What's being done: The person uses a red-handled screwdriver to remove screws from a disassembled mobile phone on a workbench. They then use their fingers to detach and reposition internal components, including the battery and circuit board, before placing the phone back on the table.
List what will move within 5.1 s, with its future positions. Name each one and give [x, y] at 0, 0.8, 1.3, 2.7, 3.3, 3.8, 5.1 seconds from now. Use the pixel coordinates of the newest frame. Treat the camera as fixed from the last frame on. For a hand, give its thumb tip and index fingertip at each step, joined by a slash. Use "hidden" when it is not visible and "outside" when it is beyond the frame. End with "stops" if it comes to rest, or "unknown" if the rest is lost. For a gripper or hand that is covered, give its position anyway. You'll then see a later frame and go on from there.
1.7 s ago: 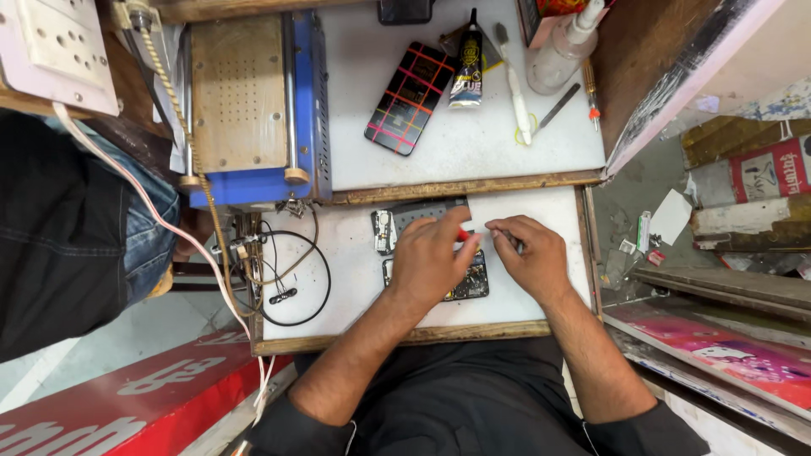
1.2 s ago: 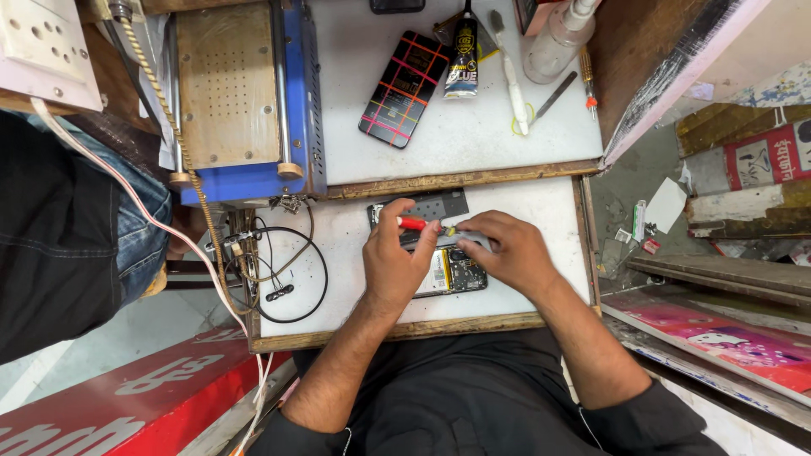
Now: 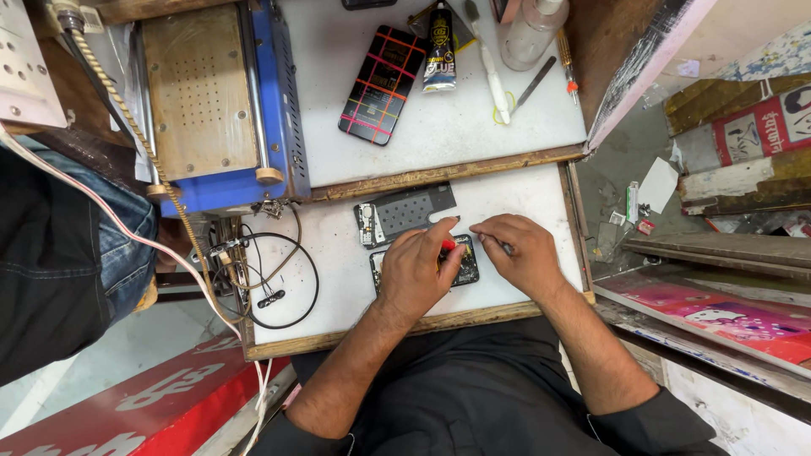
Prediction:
red-handled screwdriver: [449, 246] hidden hidden [429, 235] [351, 233] [333, 256] [364, 262]
left hand: [464, 249]/[451, 218] [485, 250]/[491, 224] [472, 252]/[494, 230] [448, 234]/[426, 214] [369, 228]/[342, 213] [347, 253]/[317, 231] [378, 264]/[358, 237]
right hand: [485, 238]/[475, 228] [490, 240]/[483, 229] [488, 241]/[481, 229] [487, 236]/[478, 228] [402, 230]/[403, 225] [452, 242]/[437, 227] [473, 287]/[429, 264]

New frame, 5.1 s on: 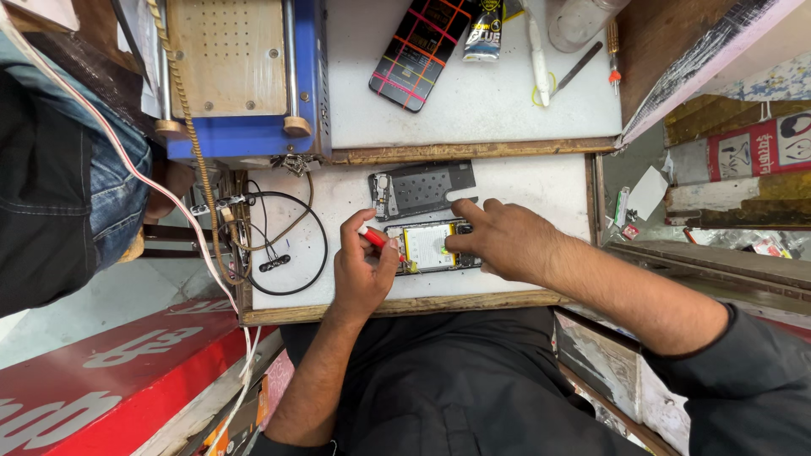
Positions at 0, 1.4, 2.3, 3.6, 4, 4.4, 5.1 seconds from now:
red-handled screwdriver: [376, 239] [376, 243] hidden [429, 209] [445, 219] [426, 231] [421, 255]
opened phone with exposed battery: [433, 247] [438, 250] [454, 247] [446, 247] stops
left hand: [392, 243]/[373, 213] [391, 245]/[371, 214] [463, 233]/[474, 204] [449, 211]/[430, 180] [466, 221]/[453, 191] [445, 233]/[423, 212] [440, 248]/[419, 240]
right hand: [487, 274]/[444, 247] [485, 270]/[487, 218] [482, 270]/[502, 225] [481, 272]/[497, 231] stops

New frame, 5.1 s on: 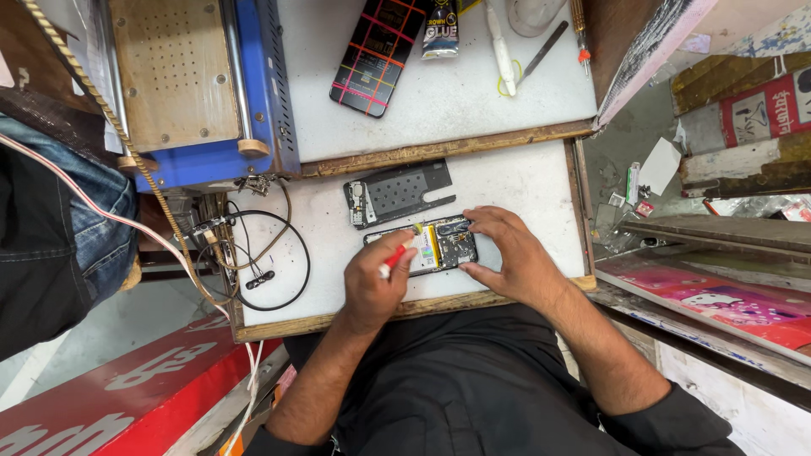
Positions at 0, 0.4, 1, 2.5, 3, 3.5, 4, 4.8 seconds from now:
red-handled screwdriver: [397, 257] [348, 205] [346, 184] [463, 216] [485, 235] [415, 211] [392, 222] [401, 229]
opened phone with exposed battery: [423, 247] [421, 249] [421, 246] [441, 252] [418, 253] [432, 242] [417, 247] [425, 243]
left hand: [418, 249]/[391, 243] [361, 205]/[317, 167] [356, 184]/[358, 175] [459, 238]/[449, 214] [457, 236]/[457, 228] [424, 214]/[417, 218] [397, 228]/[403, 232] [425, 227]/[402, 217]
right hand: [463, 269]/[472, 226] [463, 268]/[472, 224] [465, 266]/[471, 237] [467, 269]/[471, 258] [467, 268]/[471, 256] [472, 267]/[478, 251] [458, 241]/[461, 217] [476, 237]/[481, 211]

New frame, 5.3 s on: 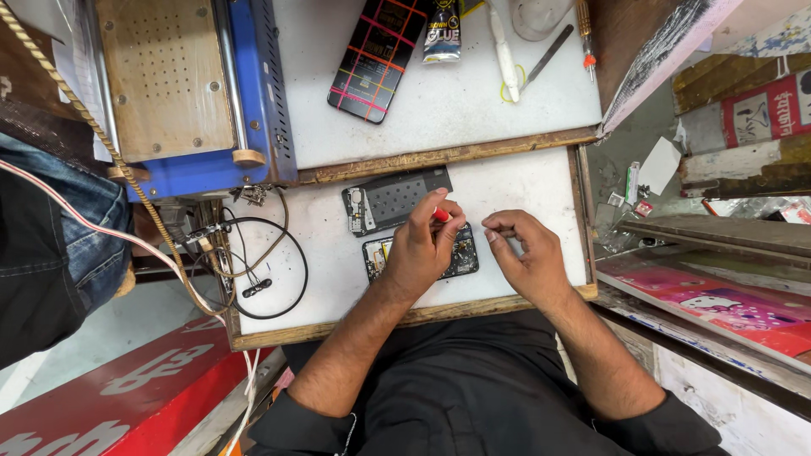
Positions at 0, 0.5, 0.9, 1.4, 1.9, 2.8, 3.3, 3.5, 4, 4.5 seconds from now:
red-handled screwdriver: [442, 217] hidden hidden hidden hidden [439, 212] [350, 226] [333, 229] [352, 212] [350, 191]
left hand: [461, 222]/[440, 193] [461, 232]/[476, 220] [483, 228]/[477, 204] [472, 219]/[462, 197] [473, 225]/[460, 205] [457, 204]/[442, 189] [363, 223]/[332, 204] [347, 229]/[312, 206] [366, 211]/[348, 190] [363, 195]/[363, 192]
right hand: [491, 234]/[490, 223] [490, 234]/[488, 219] [483, 243]/[483, 220] [479, 242]/[478, 218] [480, 244]/[480, 221] [480, 242]/[476, 220] [457, 249]/[450, 229] stops

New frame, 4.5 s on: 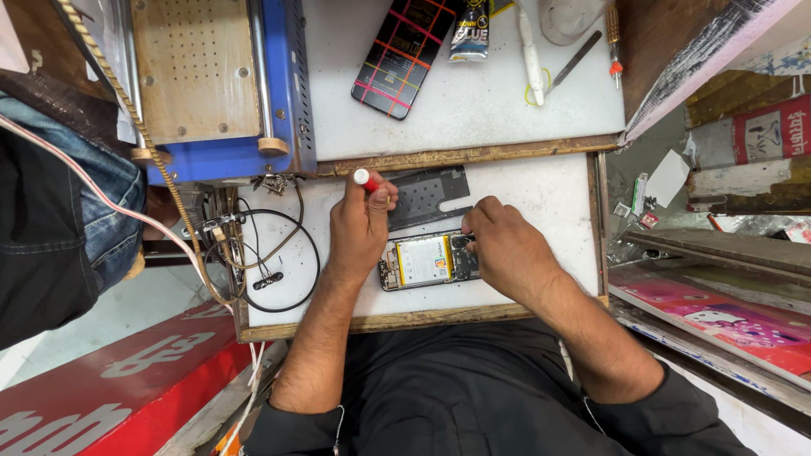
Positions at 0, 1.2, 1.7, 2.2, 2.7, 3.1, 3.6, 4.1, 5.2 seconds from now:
red-handled screwdriver: [370, 184] [434, 219] [434, 221] [434, 223] [433, 226] [421, 226] [452, 258] [461, 269] [403, 255]
phone circuit board: [465, 257] [467, 257] [465, 259] [465, 259] [463, 257] [467, 253] [476, 256] [476, 252] [472, 218]
left hand: [383, 188]/[382, 186] [451, 225]/[432, 198] [452, 233]/[463, 219] [456, 230]/[464, 210] [452, 224]/[438, 199] [436, 227]/[423, 202] [464, 281]/[454, 244] [471, 285]/[458, 254] [420, 249]/[415, 239]
right hand: [473, 248]/[469, 230] [471, 246]/[471, 225] [480, 244]/[472, 226] [480, 243]/[470, 222] [474, 246]/[470, 227] [473, 247]/[472, 218] [499, 245]/[484, 233] [500, 249]/[490, 233] [485, 223]/[484, 214]

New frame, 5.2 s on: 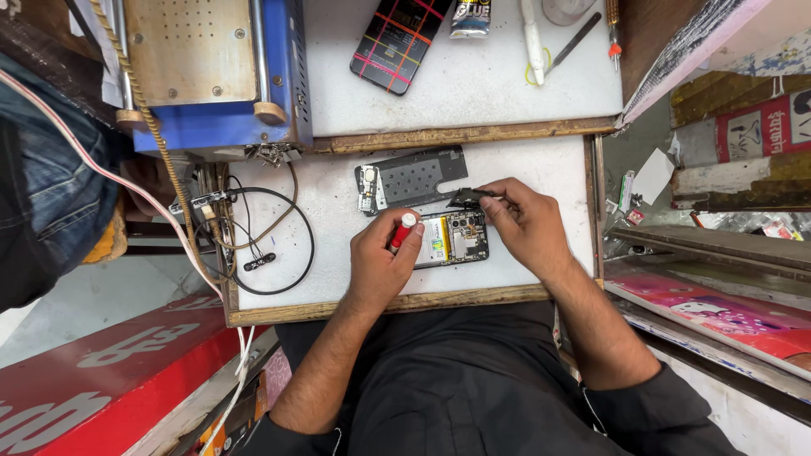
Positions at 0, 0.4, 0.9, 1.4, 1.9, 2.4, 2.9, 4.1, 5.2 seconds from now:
red-handled screwdriver: [402, 233] [386, 228] [324, 230] [393, 178] [350, 175] [364, 191] [363, 204] [309, 206] [309, 206]
opened phone with exposed battery: [435, 241] [431, 238] [428, 238] [428, 238] [428, 238] [428, 238] [428, 238] [427, 239] [394, 178]
phone circuit board: [471, 198] [457, 165] [429, 165] [424, 164] [389, 154] [389, 171] [389, 188] [389, 188] hidden
small black camera bracket: [461, 203] [451, 190] [427, 190] [425, 191] [434, 185] [421, 187] [430, 179] stops
left hand: [419, 227]/[414, 218] [410, 223]/[411, 218] [346, 220]/[345, 207] [413, 179]/[409, 159] [384, 170]/[376, 153] [381, 179]/[380, 165] [359, 213]/[358, 179] [405, 277]/[385, 225] [392, 234]/[385, 213]
right hand: [484, 203]/[483, 194] [471, 172]/[470, 164] [439, 165]/[436, 144] [438, 174]/[438, 157] [440, 182]/[435, 167] [440, 180]/[427, 167] [469, 167]/[444, 155] [501, 148]/[492, 145] [456, 170]/[457, 120]

